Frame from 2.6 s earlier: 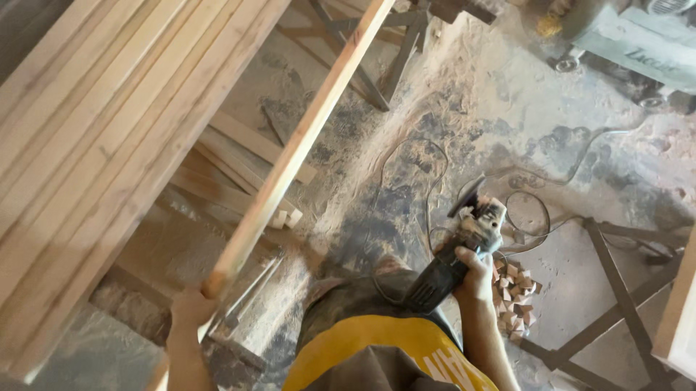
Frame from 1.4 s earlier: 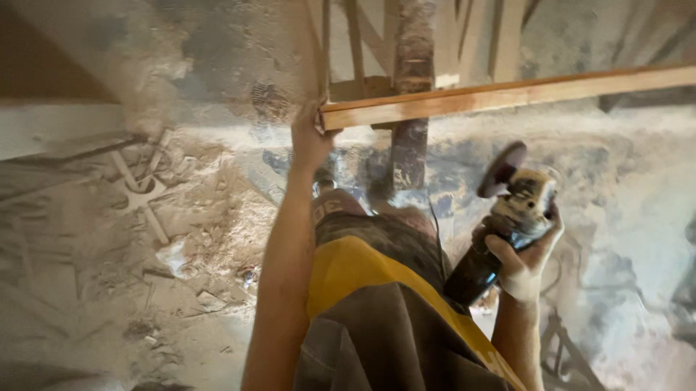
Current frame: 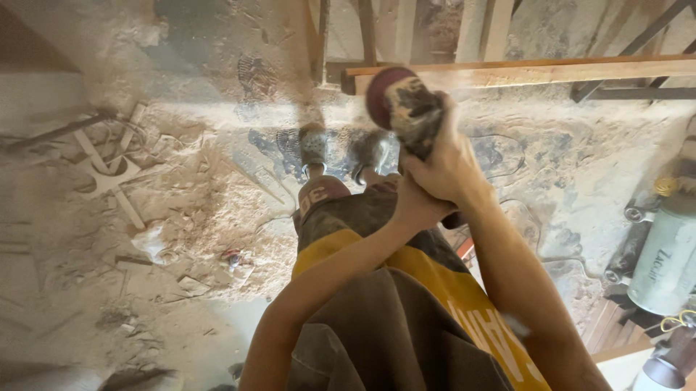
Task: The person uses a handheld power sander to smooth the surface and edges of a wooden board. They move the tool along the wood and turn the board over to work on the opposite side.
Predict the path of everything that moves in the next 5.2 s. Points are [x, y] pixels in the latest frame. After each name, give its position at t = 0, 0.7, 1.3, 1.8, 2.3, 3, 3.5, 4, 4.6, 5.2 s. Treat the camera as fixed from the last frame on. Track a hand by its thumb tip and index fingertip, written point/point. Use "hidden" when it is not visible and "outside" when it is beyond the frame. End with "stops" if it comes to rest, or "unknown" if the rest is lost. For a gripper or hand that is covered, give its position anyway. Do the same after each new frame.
handheld power sander: [416, 125] [521, 123] [503, 112] [393, 117] [487, 113] [616, 116] [541, 105] [402, 109] [565, 105] [687, 102]
left hand: [467, 195]/[447, 162] [549, 195]/[526, 149] [521, 194]/[497, 147] [445, 191]/[409, 137] [512, 199]/[483, 143] [625, 184]/[593, 135] [560, 183]/[526, 123] [466, 183]/[425, 135] [596, 185]/[572, 139] [693, 168]/[660, 119]
right hand: [410, 150]/[445, 86] [510, 142]/[563, 91] [489, 135]/[546, 87] [394, 148]/[426, 79] [481, 142]/[528, 92] [612, 127]/[663, 89] [538, 124]/[585, 84] [409, 143]/[433, 75] [564, 129]/[609, 79] [685, 112]/outside

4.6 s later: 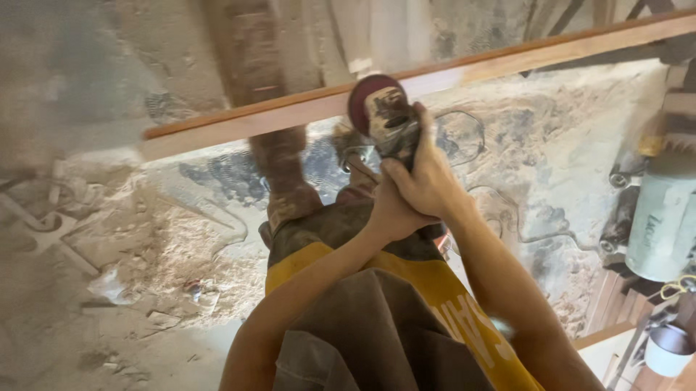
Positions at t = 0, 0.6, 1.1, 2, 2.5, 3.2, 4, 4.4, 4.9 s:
handheld power sander: [394, 133] [560, 97] [459, 115] [609, 88] [637, 74] [573, 92] [621, 62] [502, 92] [639, 70]
left hand: [444, 215]/[420, 164] [577, 170]/[541, 116] [484, 199]/[465, 140] [627, 162]/[587, 114] [638, 148]/[601, 101] [607, 165]/[580, 114] [644, 143]/[613, 84] [569, 152]/[535, 118] [670, 145]/[650, 99]
right hand: [391, 162]/[425, 101] [555, 109]/[606, 64] [450, 142]/[497, 92] [605, 109]/[652, 65] [628, 86]/[681, 50] [573, 112]/[616, 60] [614, 83]/[666, 30] [520, 121]/[545, 53] [644, 93]/[688, 41]

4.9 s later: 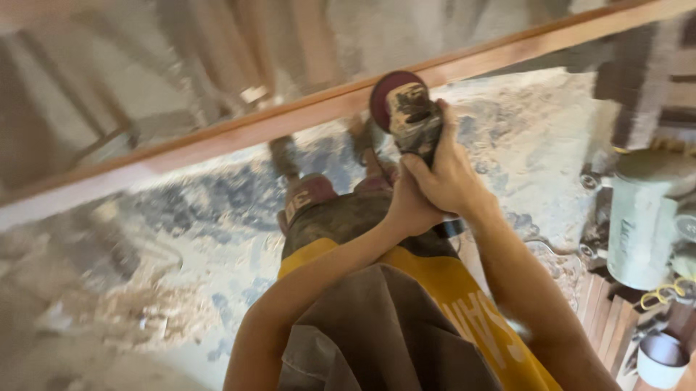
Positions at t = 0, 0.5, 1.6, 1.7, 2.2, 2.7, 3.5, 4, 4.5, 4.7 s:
handheld power sander: [414, 128] [576, 82] [536, 101] [558, 97] [653, 64] [464, 90] [547, 80] outside [630, 46] [588, 51]
left hand: [464, 209]/[441, 156] [605, 162]/[565, 102] [568, 176]/[553, 136] [593, 173]/[574, 127] [655, 140]/[615, 91] [516, 167]/[482, 106] [604, 149]/[559, 93] outside [663, 127]/[644, 71] [638, 128]/[613, 85]
right hand: [413, 157]/[450, 98] [566, 100]/[626, 48] [533, 130]/[586, 72] [556, 123]/[605, 69] [646, 77]/outside [467, 123]/[498, 62] [554, 99]/[559, 75] outside [644, 64]/[641, 44] [609, 80]/[613, 50]

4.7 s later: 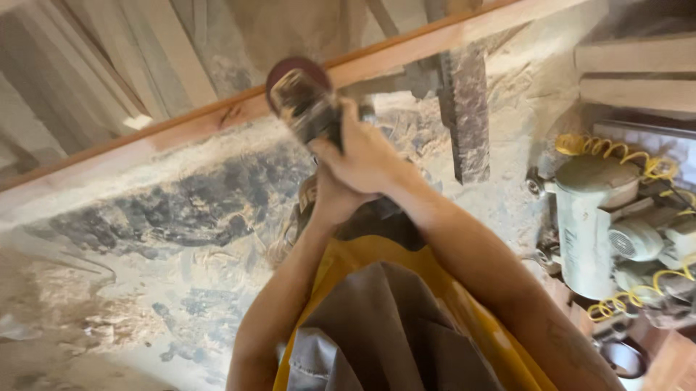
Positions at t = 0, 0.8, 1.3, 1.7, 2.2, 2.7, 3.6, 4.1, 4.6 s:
handheld power sander: [310, 114] [555, 66] [591, 141] [533, 208] [503, 190] [405, 119] [601, 64] [688, 38] outside
long wooden board: [256, 106] [256, 106] [256, 106] [288, 88] [244, 121] [253, 121] [344, 96] [377, 94] [385, 97]
left hand: [385, 192]/[361, 143] [579, 150]/[548, 73] [496, 153]/[506, 119] [310, 95]/[300, 72] [261, 129]/[241, 96] [255, 131]/[244, 114] [254, 118]/[234, 117] [242, 123]/[226, 124] [240, 123]/[227, 122]
right hand: [326, 148]/[348, 108] [552, 82]/[569, 62] [577, 145]/[620, 124] [518, 211]/[577, 189] [479, 201]/[551, 163] [401, 155]/[442, 95] [577, 82]/[652, 32] [661, 57]/outside outside

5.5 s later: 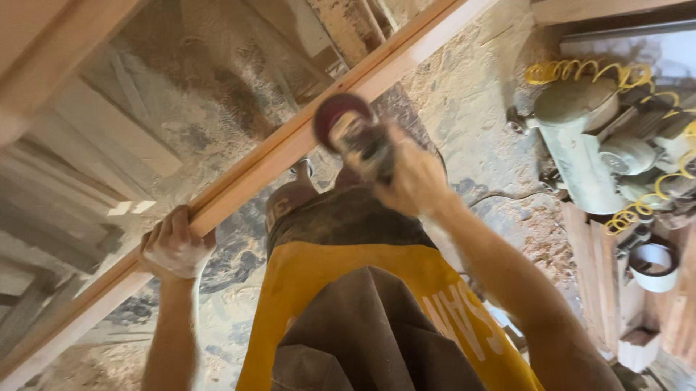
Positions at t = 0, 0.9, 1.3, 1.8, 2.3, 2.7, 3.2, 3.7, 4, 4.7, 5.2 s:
handheld power sander: [364, 147] outside [554, 13] outside [579, 8] [354, 157] [483, 258] [501, 231] [567, 225] [495, 220] [350, 326]
long wooden board: [248, 179] [345, 118] [330, 122] [337, 112] [305, 141] [245, 184] [159, 205] [161, 172] [136, 162] [154, 160] [113, 220]
left hand: [197, 207]/[188, 212] [194, 226]/[178, 227] [198, 228]/[180, 226] [197, 232]/[180, 231] [202, 231]/[185, 236] [210, 218]/[189, 212] [214, 208]/[150, 159] [150, 173]/[125, 142] [114, 183]/[111, 156] [140, 176]/[119, 151] [33, 280]/[18, 270]
right hand: [380, 181]/[392, 118] outside [530, 38]/outside [588, 8]/outside [557, 26]/outside [373, 196]/[384, 130] [466, 265]/[515, 231] [494, 237]/[536, 215] [546, 236]/[616, 219] [507, 242]/[493, 207] [378, 316]/[356, 272]

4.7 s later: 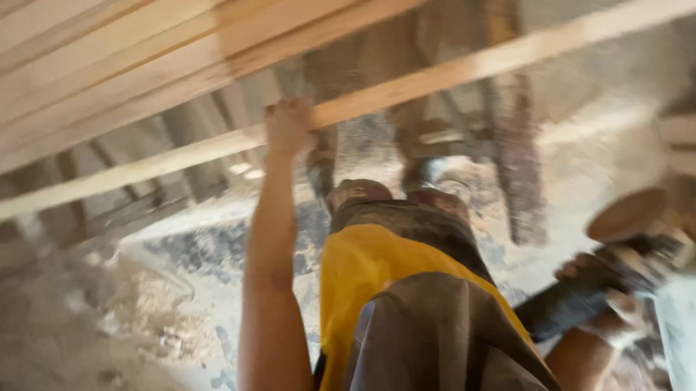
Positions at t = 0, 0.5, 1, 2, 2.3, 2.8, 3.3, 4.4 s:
handheld power sander: [604, 274] [418, 305] [396, 300] [192, 390] outside outside outside outside
long wooden board: [326, 113] [271, 145] [281, 150] [174, 166] [145, 172] [61, 214] [8, 244] [19, 237]
left hand: [305, 124]/[305, 101] [195, 164]/[194, 151] [239, 173]/[225, 157] [86, 215]/[52, 191] [52, 231]/[11, 210] [39, 232]/outside outside [10, 244]/[1, 231]
right hand: [612, 299]/[605, 261] [455, 301]/[447, 257] [403, 322]/[403, 274] outside/[205, 373] outside outside outside outside

